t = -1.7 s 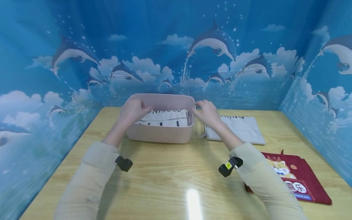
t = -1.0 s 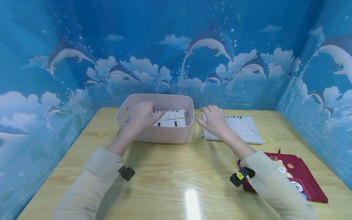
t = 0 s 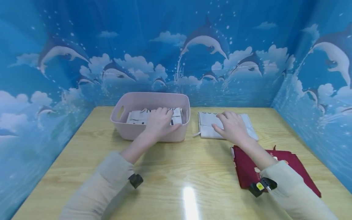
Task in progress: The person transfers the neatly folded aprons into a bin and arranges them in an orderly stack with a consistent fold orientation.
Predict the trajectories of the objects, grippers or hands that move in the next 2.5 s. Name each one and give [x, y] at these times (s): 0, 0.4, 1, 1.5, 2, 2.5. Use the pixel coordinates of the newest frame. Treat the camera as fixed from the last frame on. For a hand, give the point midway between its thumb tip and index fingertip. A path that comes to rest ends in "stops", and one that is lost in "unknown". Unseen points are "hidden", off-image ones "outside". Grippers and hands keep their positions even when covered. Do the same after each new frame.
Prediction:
left hand: [175, 121] [180, 123] [183, 124] [192, 126] [204, 132] [217, 137]
right hand: [214, 121] [220, 124] [224, 127] [233, 127] [248, 130] [264, 133]

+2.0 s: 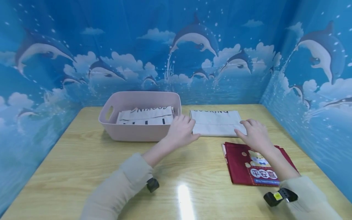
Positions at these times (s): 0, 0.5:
left hand: [196, 130] [208, 134]
right hand: [238, 127] [253, 129]

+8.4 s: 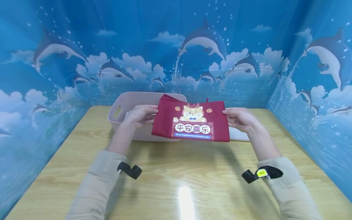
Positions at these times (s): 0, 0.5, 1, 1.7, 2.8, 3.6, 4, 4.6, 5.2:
folded red apron with cartoon print: [192, 120] [185, 116] [179, 113] [167, 112] [159, 108] [153, 107] [152, 107] [151, 110] [154, 116]
left hand: [158, 108] [151, 106] [146, 104] [134, 102] [128, 97] [123, 97] [122, 96] [120, 96] [126, 96]
right hand: [222, 111] [215, 107] [208, 103] [197, 102] [188, 99] [182, 98] stops

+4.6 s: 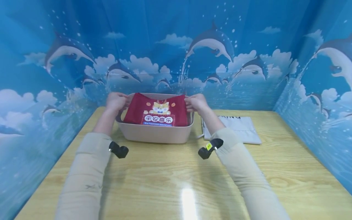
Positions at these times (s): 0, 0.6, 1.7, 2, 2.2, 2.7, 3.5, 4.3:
folded red apron with cartoon print: [158, 111] [161, 118] stops
left hand: [127, 97] [134, 97] [159, 109] [165, 111] [170, 111] [179, 113] [195, 116] [217, 124]
right hand: [185, 100] [186, 100] [193, 106] [198, 108] [203, 110] [213, 113] [229, 117] [241, 120]

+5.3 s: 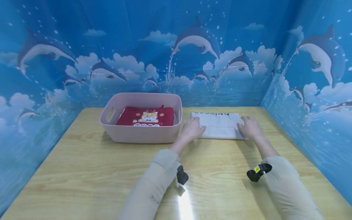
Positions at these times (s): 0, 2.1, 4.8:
folded white apron with black lettering: [218, 126] [220, 130] [238, 129]
left hand: [201, 122] [192, 124] [208, 117]

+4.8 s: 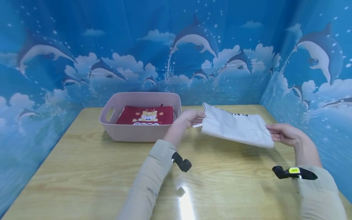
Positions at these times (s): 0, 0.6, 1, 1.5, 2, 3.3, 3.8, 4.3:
folded white apron with black lettering: [237, 126] [228, 118] [222, 115] [211, 112] [201, 110] [181, 107] [169, 106] hidden
left hand: [207, 115] [196, 107] [191, 103] [181, 101] [171, 98] [150, 99] [136, 98] unknown
right hand: [266, 127] [259, 119] [253, 115] [242, 111] [231, 108] [211, 103] [198, 101] unknown

